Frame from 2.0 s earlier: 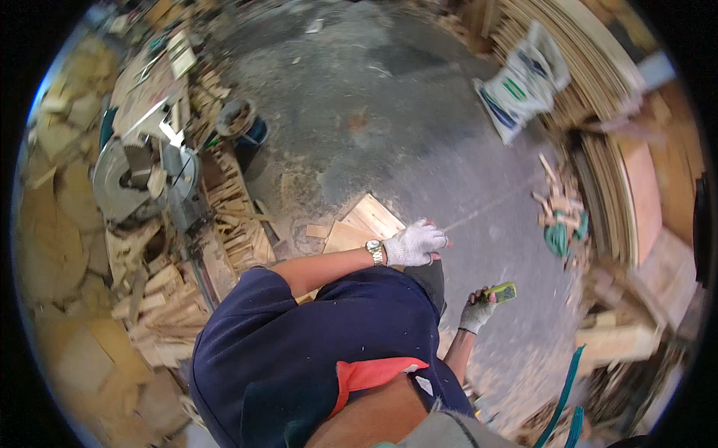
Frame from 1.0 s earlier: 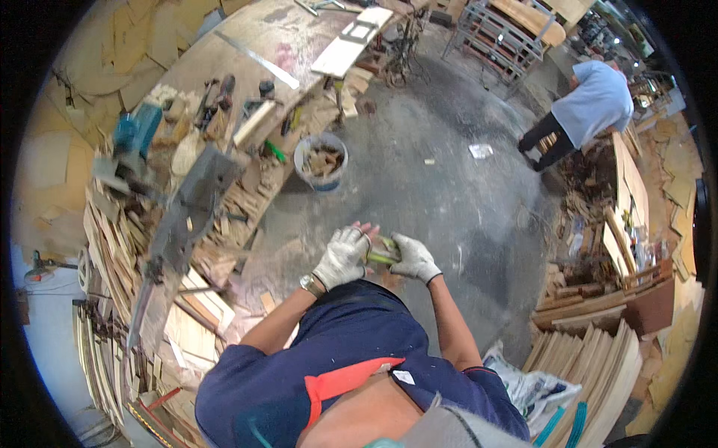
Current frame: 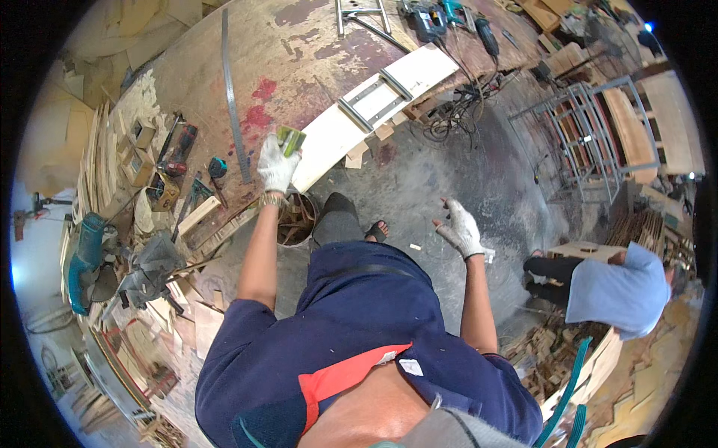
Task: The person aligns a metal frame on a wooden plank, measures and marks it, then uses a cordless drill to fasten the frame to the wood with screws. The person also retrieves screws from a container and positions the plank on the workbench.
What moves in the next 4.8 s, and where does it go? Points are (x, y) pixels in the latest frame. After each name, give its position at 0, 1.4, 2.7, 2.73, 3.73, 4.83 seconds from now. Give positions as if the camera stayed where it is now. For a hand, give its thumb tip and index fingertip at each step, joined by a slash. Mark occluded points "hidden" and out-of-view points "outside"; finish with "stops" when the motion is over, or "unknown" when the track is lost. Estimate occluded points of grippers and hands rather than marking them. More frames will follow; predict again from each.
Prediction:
yellow-green screw box tray: (288, 141) (311, 86) stops
yellow-green box lid with clear window: (289, 139) (267, 101) stops
left hand: (299, 149)/(278, 138) (303, 103)/(297, 100) (296, 240)/(296, 247) (302, 262)/(302, 268) (346, 356)/(347, 353) (202, 417)/(209, 417)
right hand: (435, 223)/(444, 200) (446, 122)/(442, 109) (404, 173)/(403, 166) (400, 179)/(398, 172) (264, 288)/(265, 282) (171, 334)/(174, 332)

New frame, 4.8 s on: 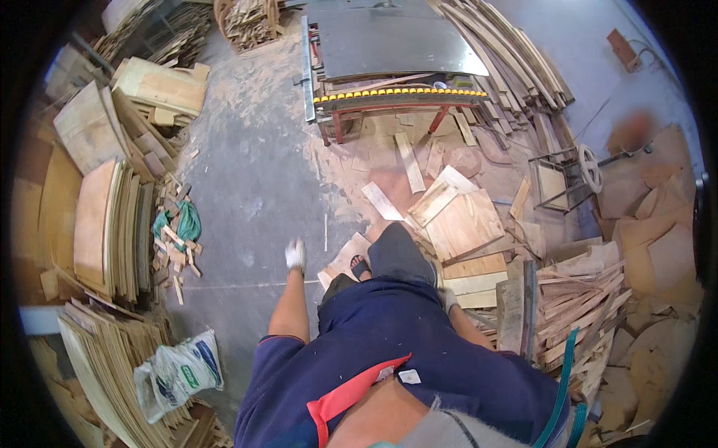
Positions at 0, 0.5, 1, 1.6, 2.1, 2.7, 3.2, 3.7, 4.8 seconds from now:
small white cup of metal hardware: (440, 86) (440, 86) (411, 115) (370, 160) (315, 374) outside outside outside outside
left hand: (297, 237)/(292, 238) (321, 233)/(311, 233) (384, 284)/(380, 296) (350, 285)/(342, 290) (325, 350)/(306, 366) outside outside outside outside
right hand: (433, 290)/(432, 292) (461, 118)/(464, 123) (463, 110)/(467, 111) (380, 151)/(381, 149) (306, 351)/(305, 348) outside outside outside outside

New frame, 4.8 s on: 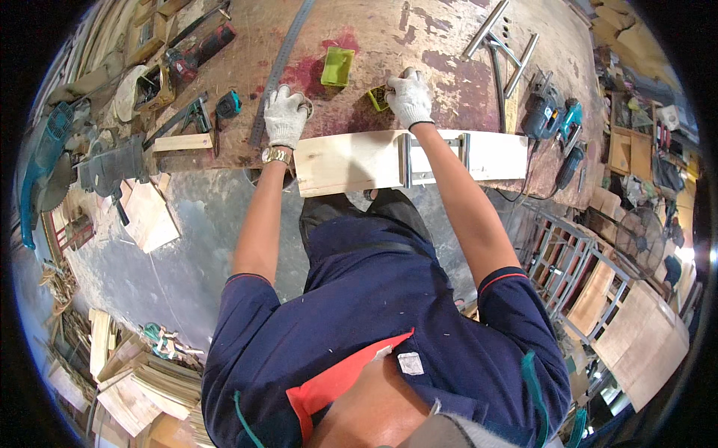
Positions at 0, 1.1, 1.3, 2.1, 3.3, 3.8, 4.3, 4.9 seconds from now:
left hand: (303, 107)/(299, 102) (356, 112)/(358, 117) (365, 122)/(372, 117) (370, 123)/(372, 130) (353, 101)/(345, 103) (334, 115)/(337, 109) (355, 126)/(356, 124) (373, 130)/(374, 131)
right hand: (391, 92)/(392, 85) (401, 124)/(401, 122) (403, 127)/(403, 123) (391, 128)/(393, 125) (392, 90)/(395, 85) (397, 91)/(400, 90) (398, 117)/(386, 114) (391, 136)/(390, 131)

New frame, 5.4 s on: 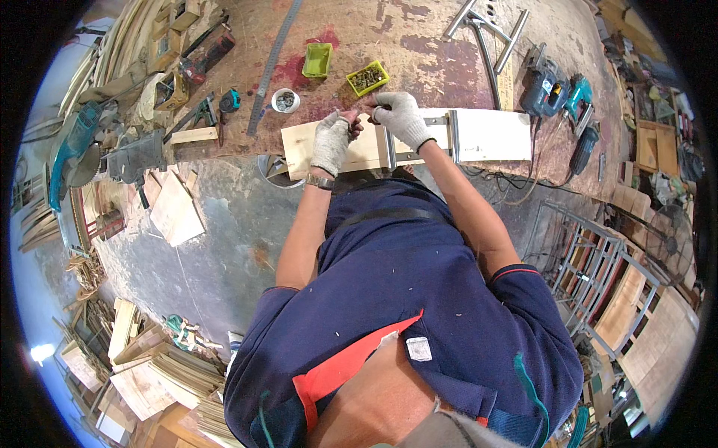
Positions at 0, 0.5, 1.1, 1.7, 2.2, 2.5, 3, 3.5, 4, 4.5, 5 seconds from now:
left hand: (352, 111)/(355, 114) (349, 113)/(351, 114) (346, 113)/(344, 117) (334, 96)/(325, 97) (323, 111)/(328, 102) (324, 110)/(328, 105) (342, 104)/(345, 105) (344, 109)/(345, 112) (332, 108)/(330, 110) (324, 101)/(319, 106) (324, 118)/(327, 111)
right hand: (371, 111)/(368, 108) (366, 115)/(364, 109) (354, 115)/(356, 111) (368, 85)/(368, 79) (368, 86)/(371, 82) (368, 81)/(371, 78) (364, 109)/(362, 103) (355, 111)/(353, 109) (351, 113)/(349, 108) (369, 85)/(371, 81) (376, 84)/(378, 90)

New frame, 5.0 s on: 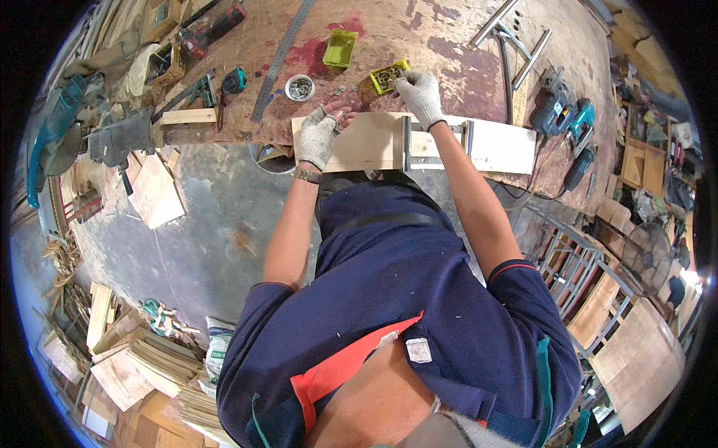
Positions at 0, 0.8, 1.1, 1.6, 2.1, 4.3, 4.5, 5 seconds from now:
yellow-green screw box tray: (388, 76) (388, 76) (388, 76) (388, 76) (388, 76) (387, 76) (410, 89) (441, 205)
yellow-green box lid with clear window: (340, 48) (340, 48) (340, 48) (340, 48) (340, 48) (450, 97) (473, 104) (463, 226)
left hand: (338, 112)/(341, 103) (370, 109)/(370, 109) (369, 110)/(367, 112) (364, 107)/(357, 107) (344, 98)/(338, 94) (376, 85)/(369, 65) (395, 102)/(397, 78) (436, 223)/(457, 180)
right hand: (397, 82)/(397, 88) (385, 116)/(382, 108) (381, 116)/(378, 109) (373, 113)/(373, 107) (410, 105)/(408, 103) (456, 103)/(457, 98) (465, 113)/(480, 106) (443, 233)/(481, 218)

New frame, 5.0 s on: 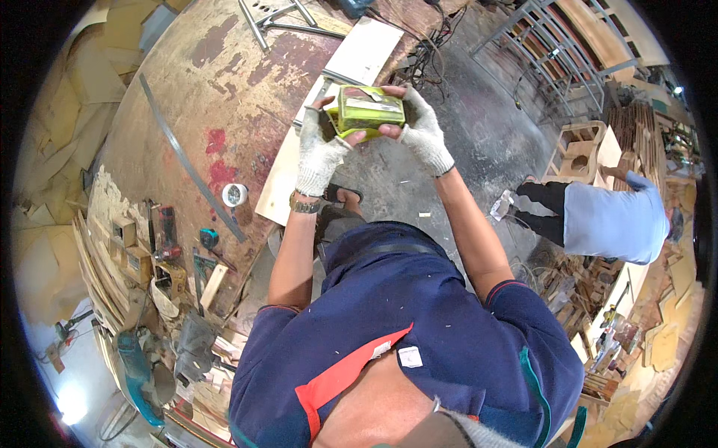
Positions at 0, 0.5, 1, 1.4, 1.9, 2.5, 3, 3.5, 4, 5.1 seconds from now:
yellow-green screw box tray: (346, 121) (407, 205) (349, 213) (331, 216) (340, 215) (339, 219) (335, 224) (345, 258) (384, 355) outside
yellow-green box lid with clear window: (370, 108) (420, 185) (357, 190) (344, 183) (348, 191) (345, 202) (340, 214) (352, 252) (385, 344) outside
small white cup of metal hardware: (234, 195) (234, 195) (234, 195) (234, 195) (234, 195) (234, 195) (234, 195) (237, 191) (337, 240) outside
left hand: (366, 133)/(338, 100) (412, 203)/(389, 161) (358, 205)/(329, 162) (345, 208)/(327, 178) (352, 208)/(336, 179) (345, 208)/(331, 180) (338, 213)/(325, 179) (242, 184)/(242, 178) (343, 232)/(345, 213) outside
right hand: (376, 130)/(382, 88) (435, 193)/(439, 161) (386, 200)/(387, 170) (385, 188)/(375, 171) (387, 198)/(381, 180) (375, 200)/(376, 183) (353, 213)/(349, 197) (358, 255)/(360, 243) (384, 346)/(391, 331) outside

